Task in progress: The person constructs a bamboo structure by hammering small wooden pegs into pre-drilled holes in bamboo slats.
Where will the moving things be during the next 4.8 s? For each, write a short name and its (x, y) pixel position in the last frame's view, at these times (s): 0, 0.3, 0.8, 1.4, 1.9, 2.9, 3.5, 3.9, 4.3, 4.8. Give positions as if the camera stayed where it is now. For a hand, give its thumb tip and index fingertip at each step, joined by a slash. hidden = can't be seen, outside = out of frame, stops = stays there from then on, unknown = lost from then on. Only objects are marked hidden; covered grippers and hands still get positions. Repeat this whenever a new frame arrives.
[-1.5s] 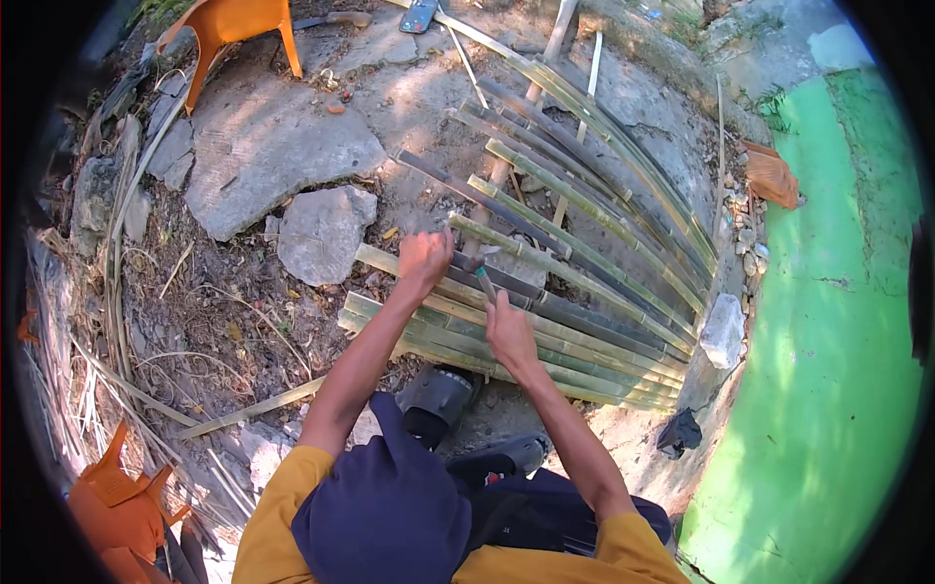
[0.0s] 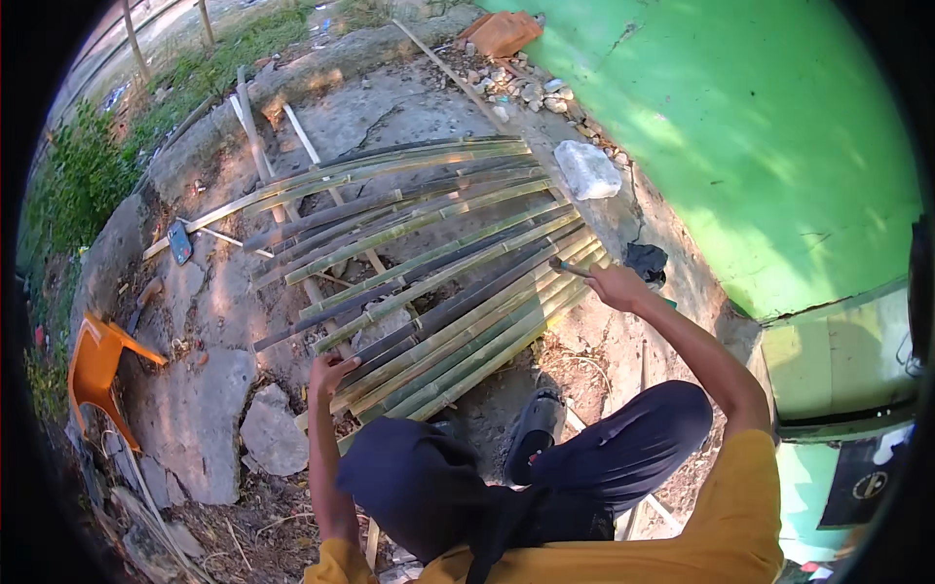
hammer with teal handle: (577, 272) (651, 346) (589, 378) hidden hidden hidden (566, 370) stops
small nail-like peg: hidden hidden hidden hidden hidden hidden hidden (421, 335) (407, 354) (400, 356)
left hand: (359, 354)/(351, 355) (362, 354)/(351, 360) (349, 357)/(338, 363) (346, 365)/(316, 358) (340, 380)/(310, 374) (374, 369)/(332, 356) (396, 371)/(349, 362) (400, 374)/(346, 362) (410, 388)/(345, 361) (412, 391)/(346, 358)
right hand: (583, 279)/(593, 273) (650, 349)/(660, 354) (593, 388)/(601, 389) (654, 277)/(655, 269) (642, 270)/(644, 264) (668, 275)/(668, 270) (539, 263)/(531, 261) (424, 335)/(419, 334) (409, 348)/(401, 345) (403, 354)/(396, 350)

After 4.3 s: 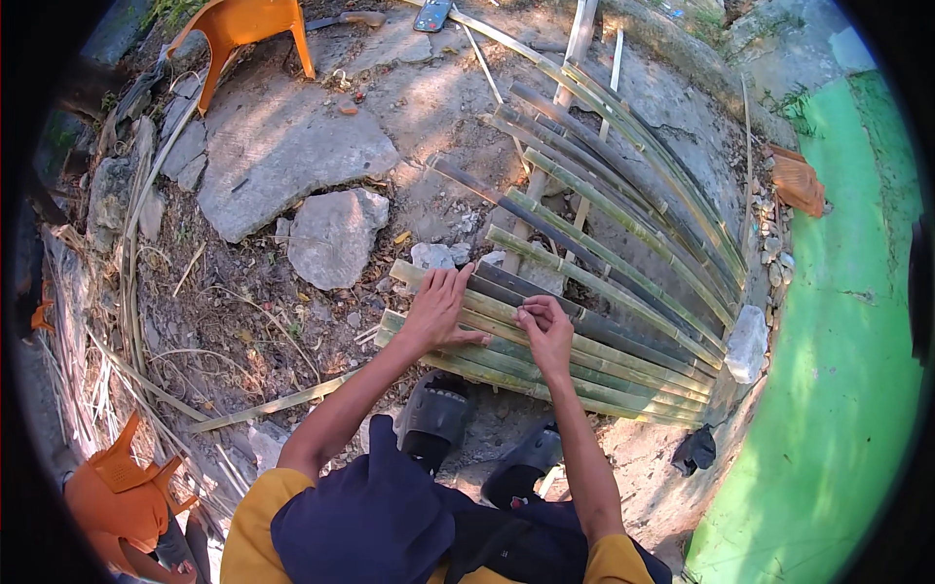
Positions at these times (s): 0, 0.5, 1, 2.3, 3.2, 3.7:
small nail-like peg: (517, 311) (513, 307) (502, 306) (500, 311) (492, 314) (486, 308)
left hand: (487, 337)/(467, 256) (486, 341)/(471, 255) (488, 309)/(468, 259) (492, 319)/(495, 303) (489, 314)/(490, 306) (487, 308)/(487, 301)
right hand: (524, 308)/(521, 298) (517, 308)/(515, 299) (506, 310)/(506, 298) (505, 317)/(509, 314) (613, 351)/(626, 343) (574, 473)/(583, 481)

